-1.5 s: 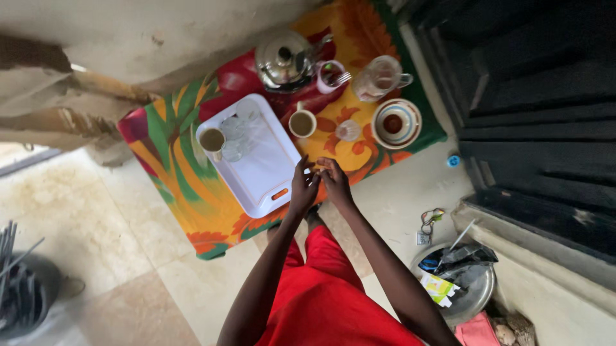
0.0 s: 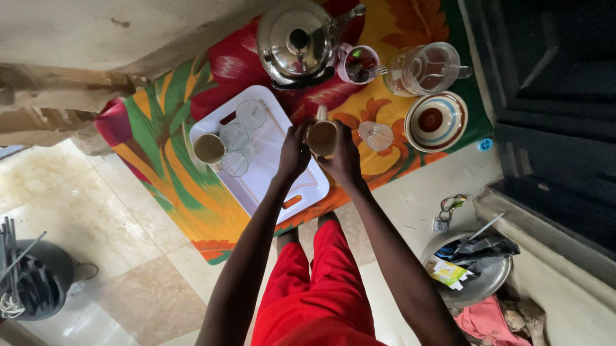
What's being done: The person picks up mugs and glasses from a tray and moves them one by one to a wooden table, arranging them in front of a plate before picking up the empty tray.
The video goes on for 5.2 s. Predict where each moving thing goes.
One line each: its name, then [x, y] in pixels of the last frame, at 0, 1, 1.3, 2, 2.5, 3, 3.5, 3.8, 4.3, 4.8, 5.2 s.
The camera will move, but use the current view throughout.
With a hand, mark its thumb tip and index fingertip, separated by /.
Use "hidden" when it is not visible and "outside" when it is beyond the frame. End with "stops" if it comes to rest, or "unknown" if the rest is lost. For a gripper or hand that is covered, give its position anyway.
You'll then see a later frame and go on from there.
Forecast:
cream mug with yellow pattern: [322, 138] [332, 272] [380, 319] outside outside outside outside outside outside outside outside
left hand: [306, 145]/[308, 124] [318, 195]/[337, 203] [356, 239]/[374, 238] outside outside outside outside outside outside outside outside
right hand: [316, 155]/[336, 119] [394, 219]/[347, 187] [425, 260]/[383, 229] outside outside outside outside outside outside outside outside

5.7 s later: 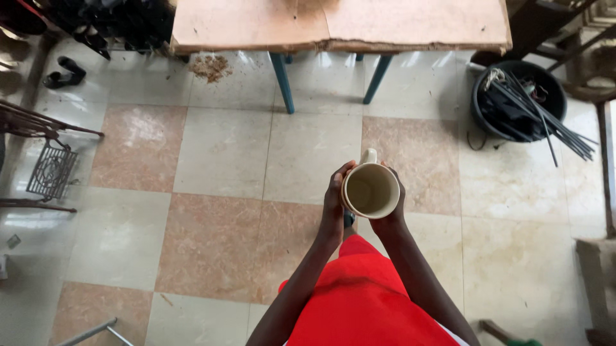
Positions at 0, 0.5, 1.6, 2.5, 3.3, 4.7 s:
cream mug with yellow pattern: [371, 190] [408, 76] outside outside outside outside
left hand: [337, 178]/[353, 167] [396, 106]/[389, 58] outside outside outside outside
right hand: [389, 169]/[370, 168] [432, 82]/[405, 82] outside outside outside outside

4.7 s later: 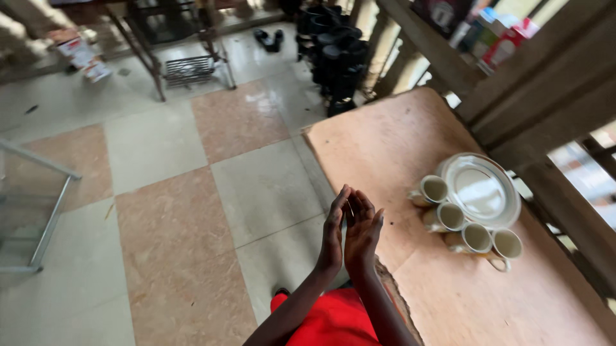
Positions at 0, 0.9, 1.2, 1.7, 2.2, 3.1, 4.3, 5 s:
left hand: [338, 213]/[346, 190] outside/[16, 336] outside outside outside unknown
right hand: [384, 211]/[358, 193] [45, 298]/[26, 316] outside outside outside unknown

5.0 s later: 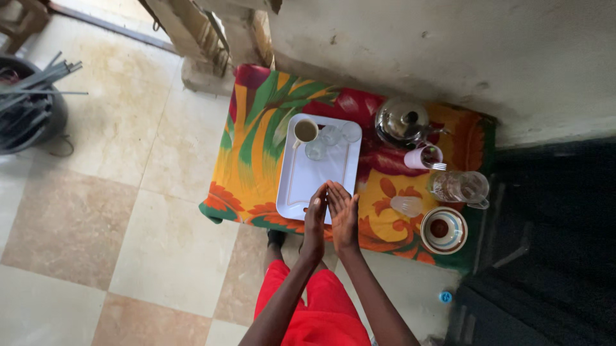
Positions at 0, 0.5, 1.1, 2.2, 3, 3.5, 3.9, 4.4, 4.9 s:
cream mug with blue stripe: [306, 132] [306, 132] [314, 136] [301, 186] outside outside outside outside outside
left hand: [316, 201]/[324, 186] [297, 161]/[299, 154] [302, 147]/[302, 145] [294, 160]/[306, 166] [381, 340]/outside outside outside outside outside
right hand: [358, 197]/[336, 183] [310, 157]/[303, 154] [302, 140]/[297, 139] [306, 204]/[297, 205] outside outside outside outside outside

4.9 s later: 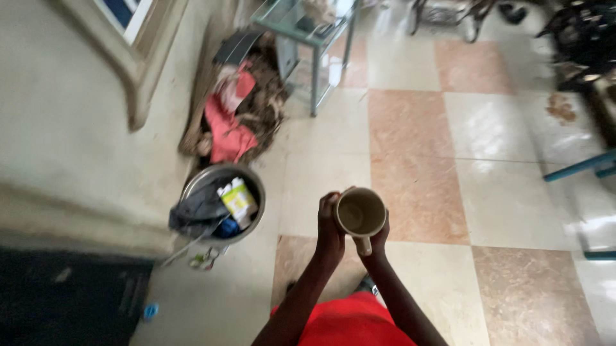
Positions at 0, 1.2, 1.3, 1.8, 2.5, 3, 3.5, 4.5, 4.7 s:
cream mug with blue stripe: [361, 212] [517, 264] [532, 267] [561, 275] [580, 280] [615, 306] outside outside outside
left hand: [332, 198]/[342, 191] [500, 232]/[506, 238] [514, 238]/[520, 244] [551, 245]/[553, 252] [570, 256]/[571, 261] outside outside outside outside
right hand: [356, 215]/[369, 200] [483, 257]/[513, 261] [494, 260]/[528, 267] [521, 264]/[559, 276] [536, 270]/[573, 283] [577, 298]/[593, 307] outside outside outside

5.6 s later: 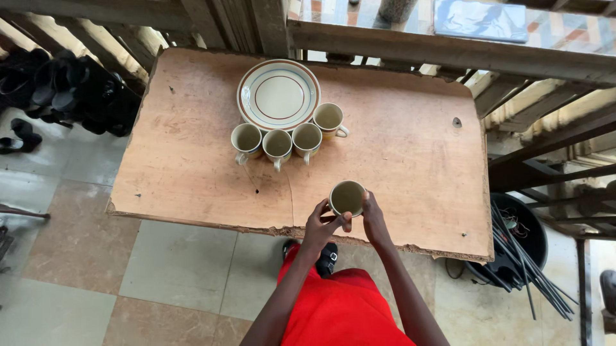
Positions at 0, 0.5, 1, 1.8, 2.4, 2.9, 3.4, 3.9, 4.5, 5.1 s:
cream mug with blue stripe: [347, 199] [329, 157] [324, 143] [322, 126] [322, 126] [322, 126] hidden hidden hidden hidden
left hand: [346, 215]/[335, 198] [330, 169]/[324, 172] [330, 165]/[324, 167] [316, 167]/[310, 153] [341, 229]/[344, 218] outside outside outside outside outside
right hand: [369, 194]/[357, 192] [346, 157]/[340, 164] [342, 146]/[335, 153] [333, 159]/[334, 156] [352, 238]/[345, 222] outside outside outside outside outside

